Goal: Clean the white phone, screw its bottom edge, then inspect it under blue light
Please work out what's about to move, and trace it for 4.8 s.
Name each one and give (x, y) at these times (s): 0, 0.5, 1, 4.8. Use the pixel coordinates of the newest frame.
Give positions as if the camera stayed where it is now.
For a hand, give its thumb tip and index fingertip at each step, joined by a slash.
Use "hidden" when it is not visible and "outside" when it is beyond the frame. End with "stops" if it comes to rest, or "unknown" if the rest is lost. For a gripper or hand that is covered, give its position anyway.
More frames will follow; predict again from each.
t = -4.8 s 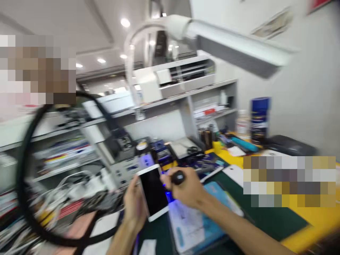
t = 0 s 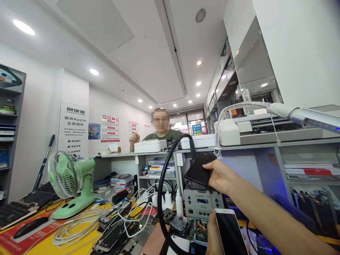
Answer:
gray smartphone with round camera: (200, 169) (208, 173) (220, 175) hidden
right hand: (202, 154)/(199, 156) (204, 159)/(199, 162) (205, 169)/(202, 170) unknown

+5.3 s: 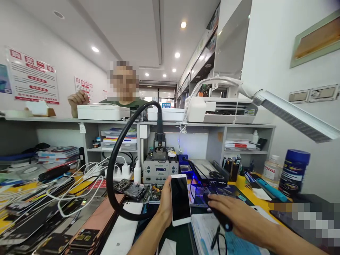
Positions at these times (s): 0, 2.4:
black blue-light flashlight with strap: (218, 213) (211, 173)
right hand: (219, 213)/(207, 205) (202, 164)/(201, 169)

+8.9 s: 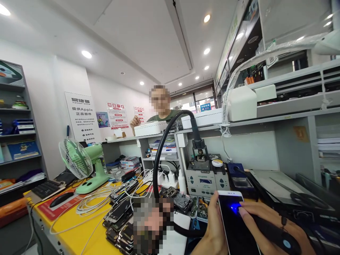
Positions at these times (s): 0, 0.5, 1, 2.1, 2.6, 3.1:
left hand: (215, 190)/(240, 199) (217, 191)/(233, 193) (215, 190)/(240, 197) (218, 189)/(239, 199) (219, 190)/(237, 198) (217, 190)/(239, 200)

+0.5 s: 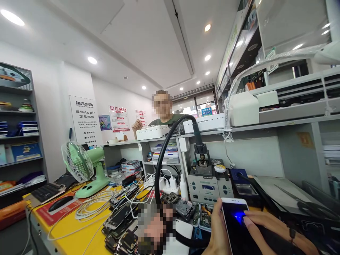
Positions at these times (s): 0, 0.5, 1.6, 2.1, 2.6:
left hand: (220, 198)/(236, 201) (218, 197)/(244, 205) (221, 196)/(244, 207) (223, 197)/(241, 206) (220, 197)/(244, 208)

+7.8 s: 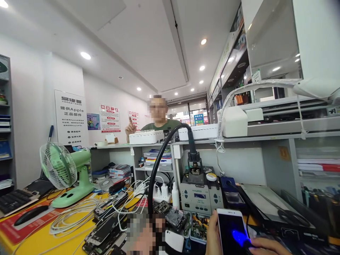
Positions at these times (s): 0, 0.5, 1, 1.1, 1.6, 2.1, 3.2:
white smartphone: (234, 236) (235, 235) (234, 245) stops
black blue-light flashlight with strap: hidden hidden hidden outside outside outside (264, 252)
left hand: (214, 206)/(242, 222) (215, 206)/(243, 227) (216, 209)/(243, 229) (216, 209)/(242, 227) (216, 208)/(239, 217) (217, 208)/(236, 214) (215, 210)/(229, 212)

